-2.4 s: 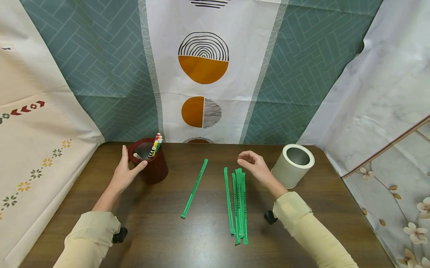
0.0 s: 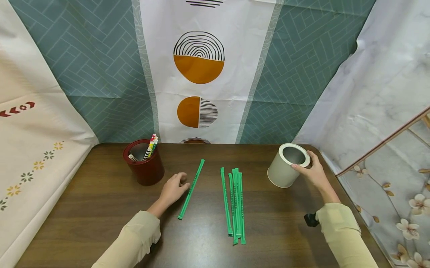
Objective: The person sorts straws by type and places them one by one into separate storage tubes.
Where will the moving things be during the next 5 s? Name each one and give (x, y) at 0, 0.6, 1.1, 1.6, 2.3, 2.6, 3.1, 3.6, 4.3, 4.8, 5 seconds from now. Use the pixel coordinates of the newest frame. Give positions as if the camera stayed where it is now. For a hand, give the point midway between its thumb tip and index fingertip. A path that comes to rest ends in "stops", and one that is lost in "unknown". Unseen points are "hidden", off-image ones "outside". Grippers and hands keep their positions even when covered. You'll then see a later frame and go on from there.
green wrapped straw: (191, 189) (191, 189) (192, 189) (193, 188) (208, 174) (214, 162) (230, 143) (247, 131) (266, 133) (278, 140) (280, 144)
left hand: (186, 180) (194, 176) (195, 178) (195, 178) (207, 162) (212, 152) (225, 136) (241, 126) (261, 129) (275, 138) (278, 142)

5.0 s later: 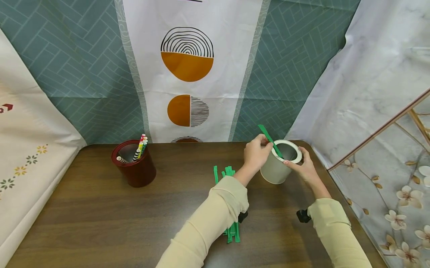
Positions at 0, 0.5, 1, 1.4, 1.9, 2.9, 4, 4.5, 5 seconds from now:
green wrapped straw: (272, 143) (277, 151) stops
green wrapped straw: (216, 177) (216, 177) (216, 177) (216, 177) (216, 177) (220, 199) (215, 201) (216, 193) (224, 178)
left hand: (270, 141) (272, 146) (262, 149) (240, 152) (224, 166) (218, 182) (214, 183) (216, 173) (221, 159)

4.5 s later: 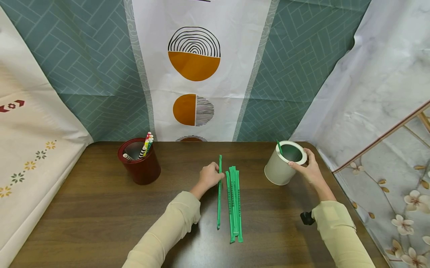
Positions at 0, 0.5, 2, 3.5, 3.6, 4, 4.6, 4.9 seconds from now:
green wrapped straw: (220, 192) (228, 177) (254, 131) (273, 142) (274, 143) (280, 149) stops
left hand: (219, 172) (225, 159) (244, 116) (269, 138) (270, 139) (274, 145) (262, 147) (249, 151)

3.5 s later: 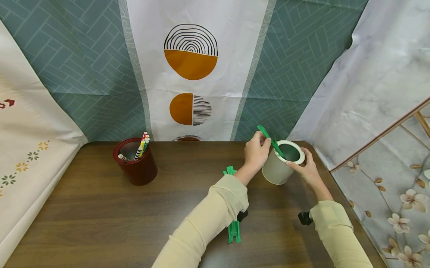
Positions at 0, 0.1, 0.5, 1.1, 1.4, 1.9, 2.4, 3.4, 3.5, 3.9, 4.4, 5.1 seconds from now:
green wrapped straw: (271, 142) (272, 143) (277, 148) stops
green wrapped straw: (228, 209) (228, 209) (228, 209) (228, 209) (228, 209) (228, 209) (228, 209) (227, 208) (227, 208) (223, 208) (220, 205) (229, 192)
left hand: (267, 137) (268, 139) (272, 144) (260, 147) (247, 151) (234, 163) (227, 176) (224, 184) (223, 184) (222, 184) (223, 183) (231, 169)

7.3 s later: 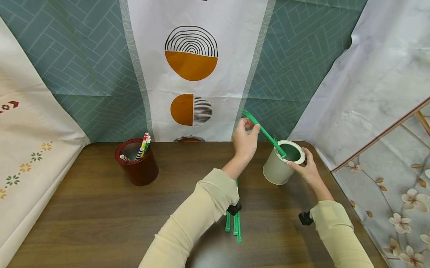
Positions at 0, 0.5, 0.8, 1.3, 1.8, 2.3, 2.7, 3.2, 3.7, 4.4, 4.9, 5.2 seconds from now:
green wrapped straw: (265, 132) (271, 137) (273, 141) (277, 146) stops
green wrapped straw: (228, 221) (228, 221) (228, 221) (228, 221) (228, 221) (228, 221) (228, 221) (228, 221) (229, 197) (228, 197) (221, 196) (216, 189)
left hand: (254, 123) (262, 128) (265, 132) (271, 141) (268, 148) (254, 155) (241, 164) (230, 173) (228, 177) (226, 179) (222, 177) (218, 171)

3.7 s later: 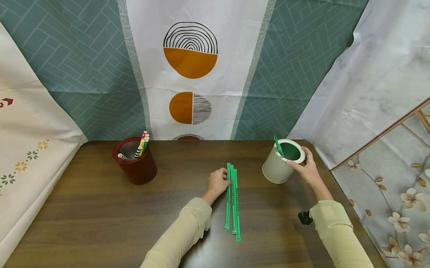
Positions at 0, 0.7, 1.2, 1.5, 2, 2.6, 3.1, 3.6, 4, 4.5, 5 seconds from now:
green wrapped straw: (228, 197) (227, 197) (221, 195) (216, 188) (216, 172) (226, 155) (246, 147) (261, 133) (265, 130) (270, 135) (273, 143)
left hand: (227, 176) (226, 178) (222, 176) (218, 170) (217, 154) (226, 139) (241, 131) (250, 123) (255, 122) (263, 128) (268, 139)

